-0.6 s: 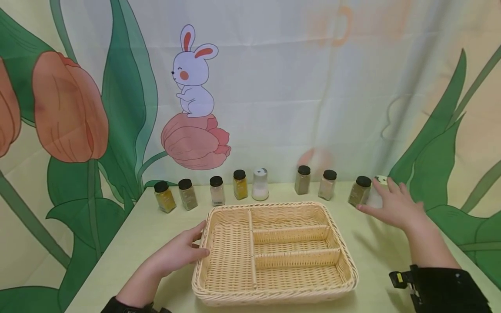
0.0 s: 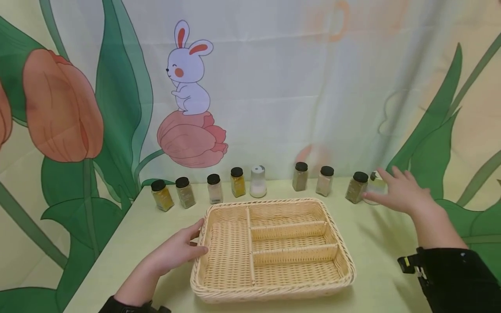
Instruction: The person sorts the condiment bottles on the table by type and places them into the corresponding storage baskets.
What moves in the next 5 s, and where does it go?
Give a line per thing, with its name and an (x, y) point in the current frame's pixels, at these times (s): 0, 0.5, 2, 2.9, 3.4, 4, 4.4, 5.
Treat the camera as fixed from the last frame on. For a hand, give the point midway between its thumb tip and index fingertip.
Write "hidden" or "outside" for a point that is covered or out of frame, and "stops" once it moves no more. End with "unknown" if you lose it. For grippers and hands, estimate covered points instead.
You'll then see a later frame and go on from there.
right hand: (367, 178) (354, 176) (343, 183) (347, 182) (342, 180) stops

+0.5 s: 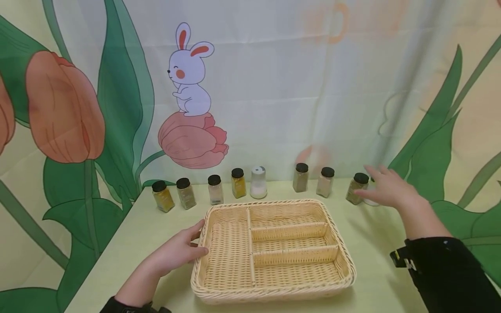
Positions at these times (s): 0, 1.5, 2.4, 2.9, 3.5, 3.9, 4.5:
right hand: (355, 177) (344, 184) (347, 183) (342, 181) stops

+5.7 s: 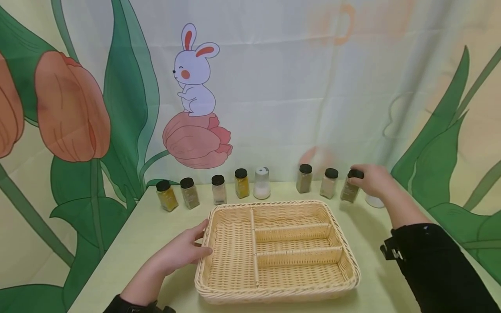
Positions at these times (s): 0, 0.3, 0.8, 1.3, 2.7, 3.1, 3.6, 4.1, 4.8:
black-capped jar of dark brown spice: (352, 185) (348, 181) (333, 179) (317, 183) (303, 206) (302, 209) stops
right hand: (345, 173) (341, 168) (327, 166) (310, 172) (297, 195) (295, 199) (294, 201) (295, 206) (302, 185)

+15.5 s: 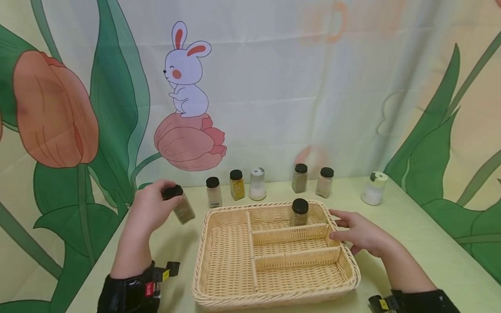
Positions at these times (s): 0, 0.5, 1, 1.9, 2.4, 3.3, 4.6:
black-capped jar of light brown spice: (180, 204) (178, 202) (175, 200) (196, 186) (223, 183) (260, 183) (271, 197)
left hand: (181, 189) (178, 186) (176, 184) (201, 172) (228, 168) (263, 166) (271, 185)

